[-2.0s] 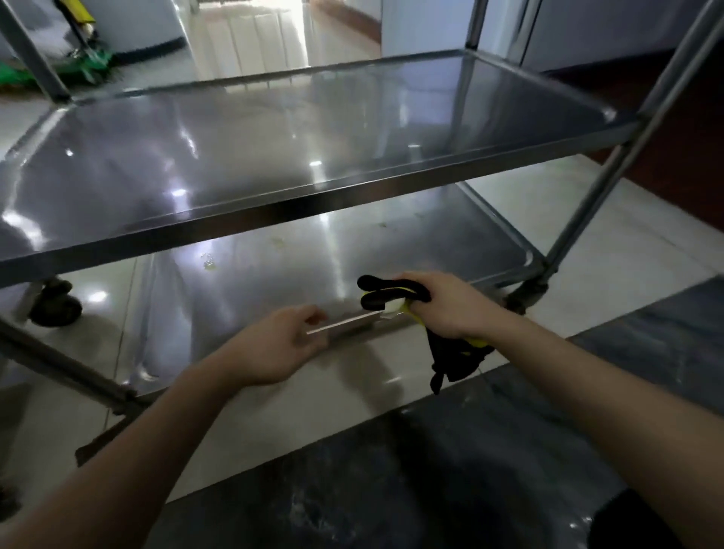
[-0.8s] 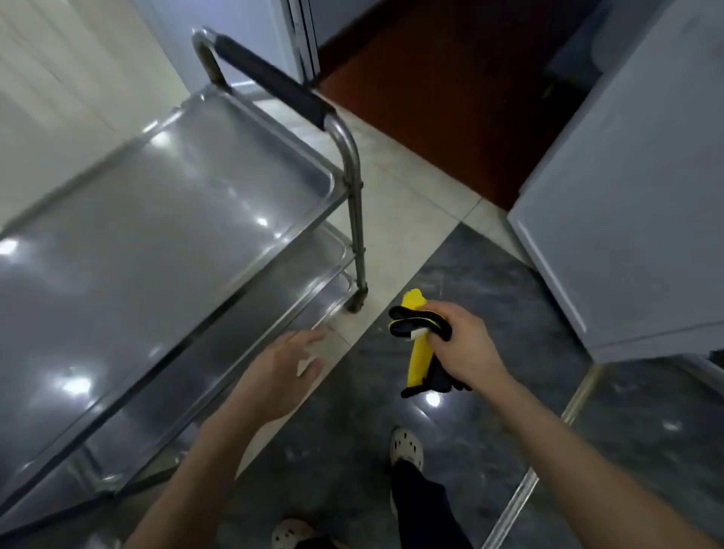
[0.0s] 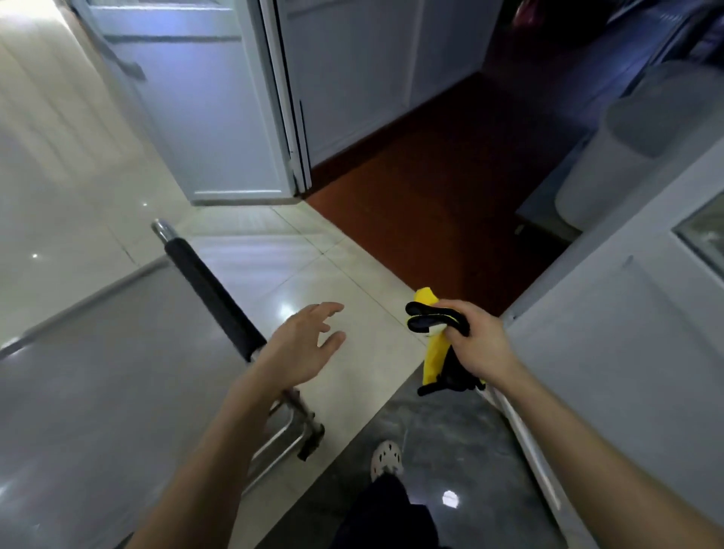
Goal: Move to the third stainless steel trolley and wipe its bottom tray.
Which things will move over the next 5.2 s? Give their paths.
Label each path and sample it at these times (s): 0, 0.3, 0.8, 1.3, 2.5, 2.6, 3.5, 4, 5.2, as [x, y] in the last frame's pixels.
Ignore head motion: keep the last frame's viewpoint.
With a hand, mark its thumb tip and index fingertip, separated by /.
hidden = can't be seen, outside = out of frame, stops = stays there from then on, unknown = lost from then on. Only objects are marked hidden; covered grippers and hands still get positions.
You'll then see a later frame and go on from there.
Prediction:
yellow cleaning cloth with black trim: [439, 343] [424, 234] [281, 139] [131, 125] outside outside [36, 266] [124, 297] [205, 384]
left hand: [344, 328]/[344, 302] [327, 243]/[325, 227] [203, 175]/[189, 166] [70, 174]/[55, 174] outside outside [53, 260]/[59, 267] [135, 285]/[152, 298] [222, 339]/[252, 338]
right hand: [450, 330]/[431, 306] [432, 220]/[415, 203] [256, 115]/[264, 128] [96, 114]/[106, 121] outside outside [28, 257]/[37, 275] [104, 304]/[115, 307] [216, 366]/[221, 384]

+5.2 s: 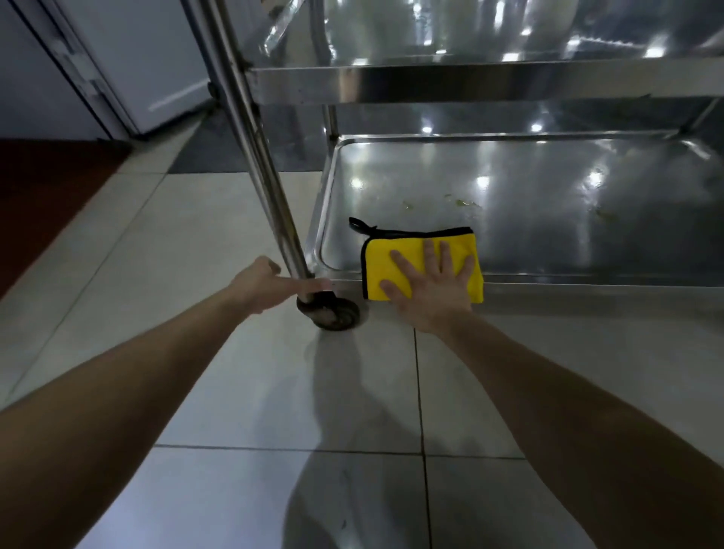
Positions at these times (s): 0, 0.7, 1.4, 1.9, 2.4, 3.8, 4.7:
yellow cleaning cloth with black trim: [421, 264] [388, 234] [358, 242] [485, 224] [374, 208] [358, 247] [503, 251]
left hand: [331, 279]/[287, 285] [303, 212]/[301, 234] [302, 225]/[303, 236] [309, 224]/[310, 239] [306, 226]/[304, 243] [307, 224]/[307, 242] [460, 234]/[447, 231]
right hand: [385, 282]/[397, 251] [352, 242]/[366, 212] [331, 255]/[334, 228] [452, 230]/[463, 206] [342, 218]/[350, 195] [343, 264]/[327, 241] [482, 266]/[470, 240]

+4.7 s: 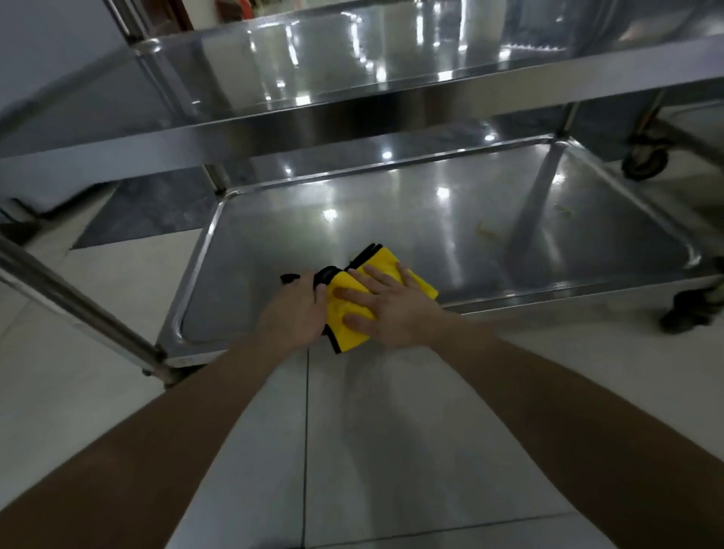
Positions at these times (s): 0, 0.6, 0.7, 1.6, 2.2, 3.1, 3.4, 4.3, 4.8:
yellow cleaning cloth with black trim: [371, 294] [411, 258] [393, 250] [438, 277] [515, 263] [556, 194] [444, 216] [575, 255] [590, 188]
left hand: [319, 284]/[315, 280] [366, 319]/[337, 274] [361, 320]/[339, 271] [363, 318]/[333, 262] [493, 315]/[457, 249] [484, 320]/[446, 248] [489, 316]/[448, 245] [506, 315]/[457, 248] [502, 316]/[462, 245]
right hand: [347, 315]/[338, 286] [380, 272]/[376, 246] [362, 263]/[357, 240] [422, 291]/[408, 269] [474, 284]/[483, 250] [525, 198]/[530, 183] [421, 231]/[411, 214] [555, 266]/[538, 244] [554, 194]/[556, 177]

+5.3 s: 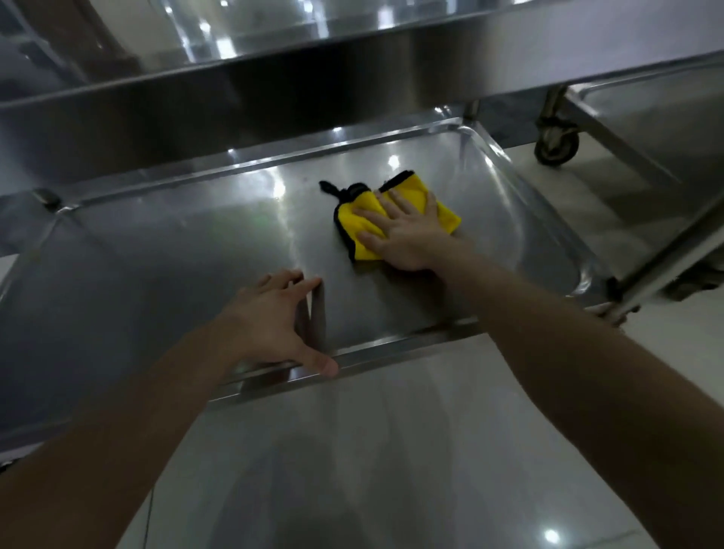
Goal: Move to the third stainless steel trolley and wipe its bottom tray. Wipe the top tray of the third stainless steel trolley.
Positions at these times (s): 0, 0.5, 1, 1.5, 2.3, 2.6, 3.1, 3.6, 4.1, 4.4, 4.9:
yellow cleaning cloth with black trim: [394, 218] [376, 294] [329, 224] [348, 305] [532, 266] [504, 296] outside hidden hidden hidden hidden
left hand: [345, 372]/[325, 268] [321, 381]/[284, 268] [277, 388]/[253, 289] [276, 398]/[249, 296] [381, 376]/[362, 301] [378, 373]/[362, 306] [440, 413]/[421, 319] unknown
right hand: [359, 232]/[357, 206] [342, 320]/[332, 281] [282, 247]/[293, 212] [317, 333]/[307, 300] [489, 276]/[490, 251] [474, 309]/[471, 282] outside/[716, 286] unknown

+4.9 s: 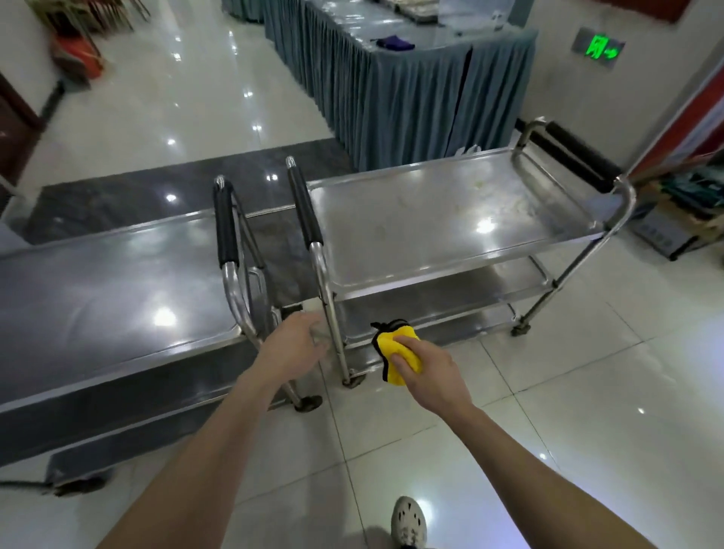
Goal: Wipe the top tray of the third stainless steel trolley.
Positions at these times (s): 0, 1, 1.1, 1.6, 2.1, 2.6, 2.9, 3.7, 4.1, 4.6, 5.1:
yellow cleaning cloth with black trim: [399, 352] [381, 269] [381, 269] [388, 259] [394, 202] [325, 199] [337, 233] [407, 230] [358, 196] [336, 236] [407, 254]
left hand: [325, 341]/[327, 328] [319, 203]/[293, 189] [318, 202]/[293, 185] [312, 215]/[295, 188] [311, 228]/[295, 190] [309, 227]/[293, 191] [312, 215]/[294, 189] [312, 221]/[296, 187] [310, 222]/[293, 189] [317, 211]/[294, 186] [316, 213]/[300, 194]
right hand: [393, 353]/[395, 336] [359, 283]/[365, 263] [361, 283]/[366, 263] [366, 272]/[369, 252] [374, 210]/[381, 196] [309, 210]/[308, 197] [319, 248]/[317, 230] [388, 244]/[391, 224] [337, 204]/[343, 190] [319, 253]/[317, 234] [394, 272]/[390, 252]

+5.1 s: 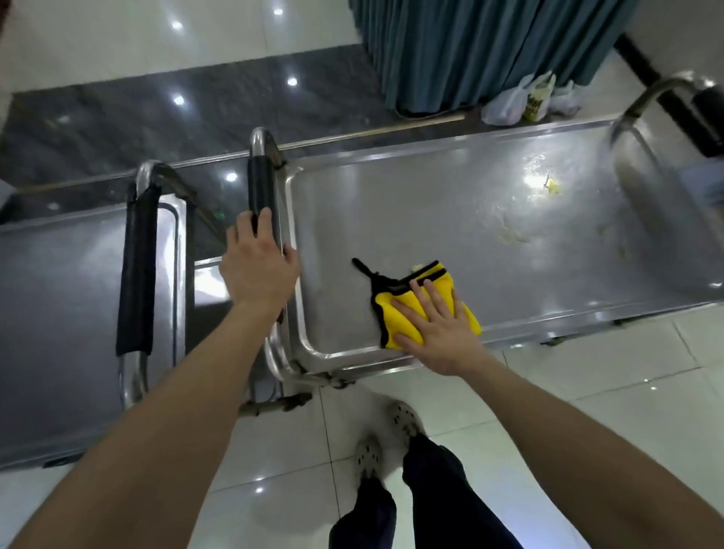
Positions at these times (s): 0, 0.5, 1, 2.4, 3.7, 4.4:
yellow cleaning cloth with black trim: [422, 307] [480, 297] [495, 278] [571, 282] [605, 169] [581, 256]
left hand: [287, 246]/[262, 212] [362, 281]/[350, 243] [424, 306]/[404, 232] [420, 305]/[399, 238] [545, 286]/[517, 218] [545, 290]/[516, 220]
right hand: [399, 334]/[398, 297] [445, 318]/[460, 276] [470, 306]/[470, 265] [544, 299]/[549, 264] [577, 171]/[585, 151] [555, 279]/[557, 245]

